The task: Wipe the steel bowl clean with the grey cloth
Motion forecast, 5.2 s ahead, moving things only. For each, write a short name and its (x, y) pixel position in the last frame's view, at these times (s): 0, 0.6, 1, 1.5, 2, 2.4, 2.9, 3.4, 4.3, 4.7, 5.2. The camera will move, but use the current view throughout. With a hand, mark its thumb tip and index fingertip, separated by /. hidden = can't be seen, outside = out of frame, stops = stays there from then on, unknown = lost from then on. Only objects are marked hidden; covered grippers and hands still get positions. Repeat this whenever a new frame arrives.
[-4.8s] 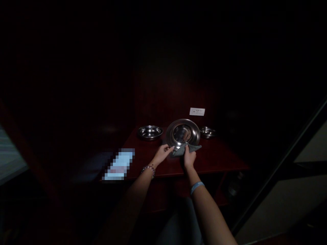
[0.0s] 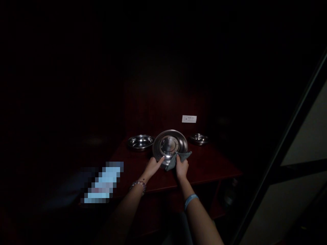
left hand: (167, 157)/(166, 156) (163, 153)/(162, 150) (161, 155)/(163, 155) (161, 156)/(162, 163) unknown

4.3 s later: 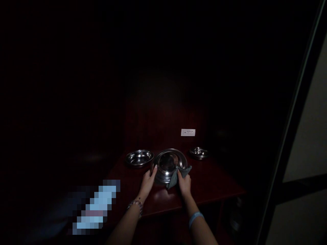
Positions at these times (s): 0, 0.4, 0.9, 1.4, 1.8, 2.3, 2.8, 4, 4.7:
left hand: (158, 167)/(160, 169) (168, 179)/(166, 179) (160, 168)/(163, 166) unknown

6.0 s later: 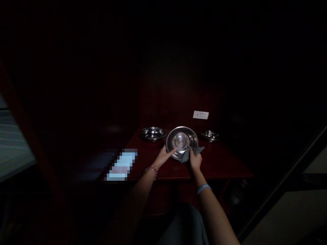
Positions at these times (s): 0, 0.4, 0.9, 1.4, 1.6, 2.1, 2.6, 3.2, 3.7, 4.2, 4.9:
grey cloth: (191, 152) (189, 153) (190, 152) (190, 153) (191, 153) (194, 151) (202, 148) (190, 143) (188, 145) stops
left hand: (176, 149)/(173, 142) (169, 143)/(169, 138) (177, 149)/(172, 139) (172, 146)/(171, 140) (169, 143)/(170, 139) (168, 144)/(168, 141) (166, 145)/(168, 142) (168, 145)/(169, 142) (169, 146)/(170, 143) (169, 145)/(171, 143) (172, 145)/(173, 143)
right hand: (191, 149)/(190, 151) (188, 149)/(187, 150) (191, 149)/(190, 151) (190, 149)/(189, 151) (190, 149)/(190, 151) (195, 147)/(194, 150) (201, 147)/(204, 147) (185, 148)/(184, 142) (181, 150)/(182, 145) (183, 150)/(183, 149) (179, 151)/(185, 144)

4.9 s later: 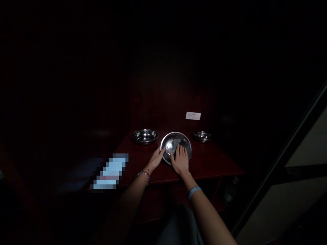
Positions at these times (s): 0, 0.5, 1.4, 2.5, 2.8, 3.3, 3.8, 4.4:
grey cloth: (179, 146) (171, 148) (183, 159) (175, 157) (177, 159) (189, 150) (187, 157) (175, 161)
left hand: (165, 148)/(166, 145) (164, 147)/(167, 145) (165, 147)/(168, 146) (168, 151)/(166, 143) (167, 151)/(165, 143) (167, 151)/(166, 143) (168, 150)/(166, 141) (171, 155)/(170, 152)
right hand: (172, 154)/(178, 146) (162, 151)/(164, 145) (173, 170)/(178, 160) (161, 165)/(169, 155) (168, 167)/(170, 159) (182, 162)/(183, 153) (176, 166)/(179, 159) (163, 167)/(170, 157)

